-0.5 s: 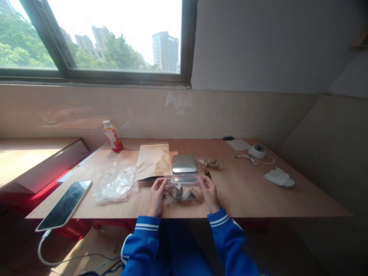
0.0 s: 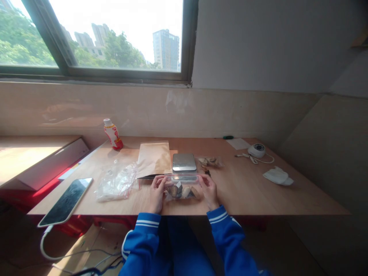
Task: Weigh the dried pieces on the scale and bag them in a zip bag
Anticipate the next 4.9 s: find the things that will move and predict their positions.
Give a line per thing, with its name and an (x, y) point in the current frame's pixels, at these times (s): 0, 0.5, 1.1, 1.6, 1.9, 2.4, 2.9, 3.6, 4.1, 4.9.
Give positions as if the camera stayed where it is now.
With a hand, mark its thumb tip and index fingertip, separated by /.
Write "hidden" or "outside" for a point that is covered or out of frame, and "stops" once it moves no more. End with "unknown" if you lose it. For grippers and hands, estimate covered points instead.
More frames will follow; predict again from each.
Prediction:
left hand: (167, 178)/(166, 179) (170, 180)/(171, 178) (170, 180)/(172, 179) (173, 181)/(173, 181) (173, 181)/(173, 182) (174, 182)/(175, 180) (175, 183)/(175, 181) (174, 181)/(175, 178) (176, 182)/(178, 179) (179, 182)/(179, 179)
right hand: (200, 177)/(198, 177) (198, 177)/(197, 178) (199, 177)/(198, 178) (195, 179)/(194, 180) (196, 179)/(195, 180) (194, 181)/(192, 180) (193, 182)/(193, 184) (188, 178)/(187, 178) (186, 181)/(185, 178) (185, 182)/(184, 178)

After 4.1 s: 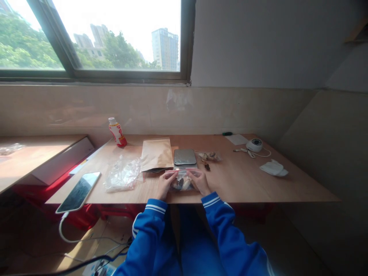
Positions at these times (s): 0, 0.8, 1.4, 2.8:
left hand: (178, 173)/(179, 171) (180, 173)/(181, 171) (182, 175)/(183, 177) (165, 169)/(177, 172)
right hand: (186, 172)/(186, 170) (186, 174)/(185, 170) (186, 174)/(186, 171) (201, 165)/(193, 170)

